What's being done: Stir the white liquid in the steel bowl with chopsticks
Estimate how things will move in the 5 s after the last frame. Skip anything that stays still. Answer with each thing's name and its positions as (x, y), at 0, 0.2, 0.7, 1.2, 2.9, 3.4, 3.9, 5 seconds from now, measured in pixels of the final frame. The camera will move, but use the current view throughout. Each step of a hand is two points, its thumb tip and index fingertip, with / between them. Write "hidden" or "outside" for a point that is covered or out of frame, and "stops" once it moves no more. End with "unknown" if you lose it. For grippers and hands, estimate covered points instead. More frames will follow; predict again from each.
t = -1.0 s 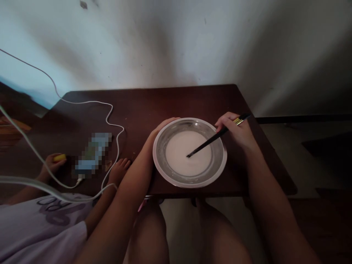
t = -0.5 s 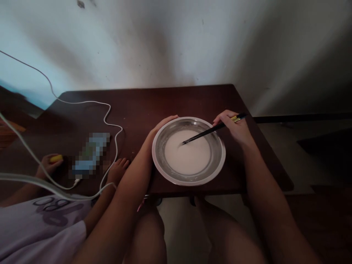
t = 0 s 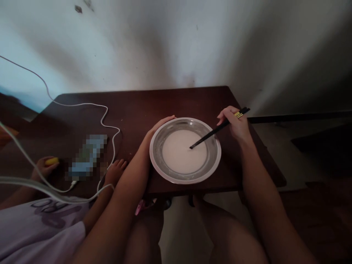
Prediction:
black chopsticks with gold bands: (219, 128) (212, 126) (219, 132) (207, 133) (207, 125) (218, 131) (206, 135) (214, 131)
right hand: (221, 111)/(216, 120) (220, 113)/(215, 121) (221, 114)/(216, 122) (215, 118)/(211, 126) (213, 114)/(209, 122) (223, 110)/(219, 121) (214, 117)/(210, 126) (222, 114)/(219, 126)

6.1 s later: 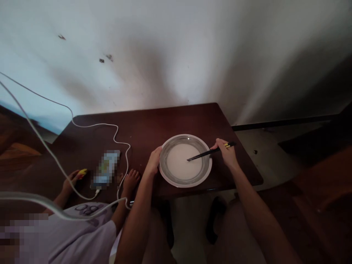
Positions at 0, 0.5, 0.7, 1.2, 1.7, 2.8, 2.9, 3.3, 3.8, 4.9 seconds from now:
black chopsticks with gold bands: (211, 152) (205, 155) (206, 153) (212, 156) (211, 159) (212, 154) (211, 157) (211, 158) (205, 157) (215, 157)
left hand: (164, 148)/(168, 147) (163, 153)/(164, 151) (163, 153)/(163, 151) (163, 153)/(163, 151) (163, 154)/(163, 151) (164, 155)/(161, 153) (164, 155)/(161, 152) (164, 155)/(161, 152) (165, 155)/(161, 152) (160, 153)/(162, 155)
right hand: (216, 140)/(211, 149) (211, 144)/(207, 153) (211, 148)/(207, 153) (217, 147)/(213, 154) (215, 149)/(213, 157) (216, 145)/(212, 153) (214, 147)/(212, 156) (215, 146)/(213, 155) (210, 150)/(208, 156) (218, 147)/(215, 155)

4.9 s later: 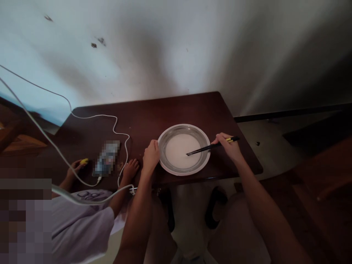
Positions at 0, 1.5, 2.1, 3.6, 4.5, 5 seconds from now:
black chopsticks with gold bands: (213, 146) (214, 146) (202, 148) (205, 149) (207, 144) (214, 147)
right hand: (216, 136)/(212, 144) (217, 135)/(213, 144) (208, 143)/(205, 147) (210, 142)/(207, 148) (211, 140)/(208, 145) (216, 137)/(213, 145)

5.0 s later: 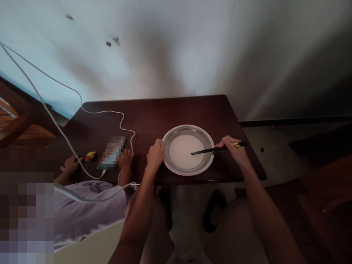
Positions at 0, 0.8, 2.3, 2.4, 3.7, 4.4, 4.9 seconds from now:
black chopsticks with gold bands: (219, 149) (218, 150) (219, 149) (212, 151) (216, 145) (214, 145) (219, 150)

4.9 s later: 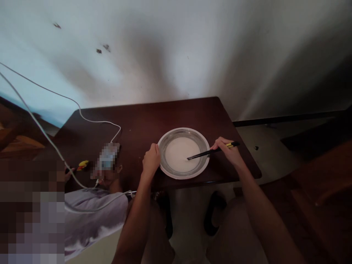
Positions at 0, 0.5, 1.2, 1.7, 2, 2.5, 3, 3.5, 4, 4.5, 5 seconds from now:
black chopsticks with gold bands: (213, 151) (203, 151) (207, 154) (205, 149) (203, 153) (210, 149) (209, 154) (203, 150) (211, 149) (208, 154) (204, 151)
right hand: (214, 141)/(212, 149) (209, 146)/(206, 151) (210, 145)/(208, 152) (209, 145)/(207, 150) (208, 146)/(206, 152) (212, 143)/(210, 149) (211, 145)/(209, 152) (209, 146)/(206, 151) (213, 142)/(210, 149) (210, 145)/(208, 152) (209, 147)/(206, 152)

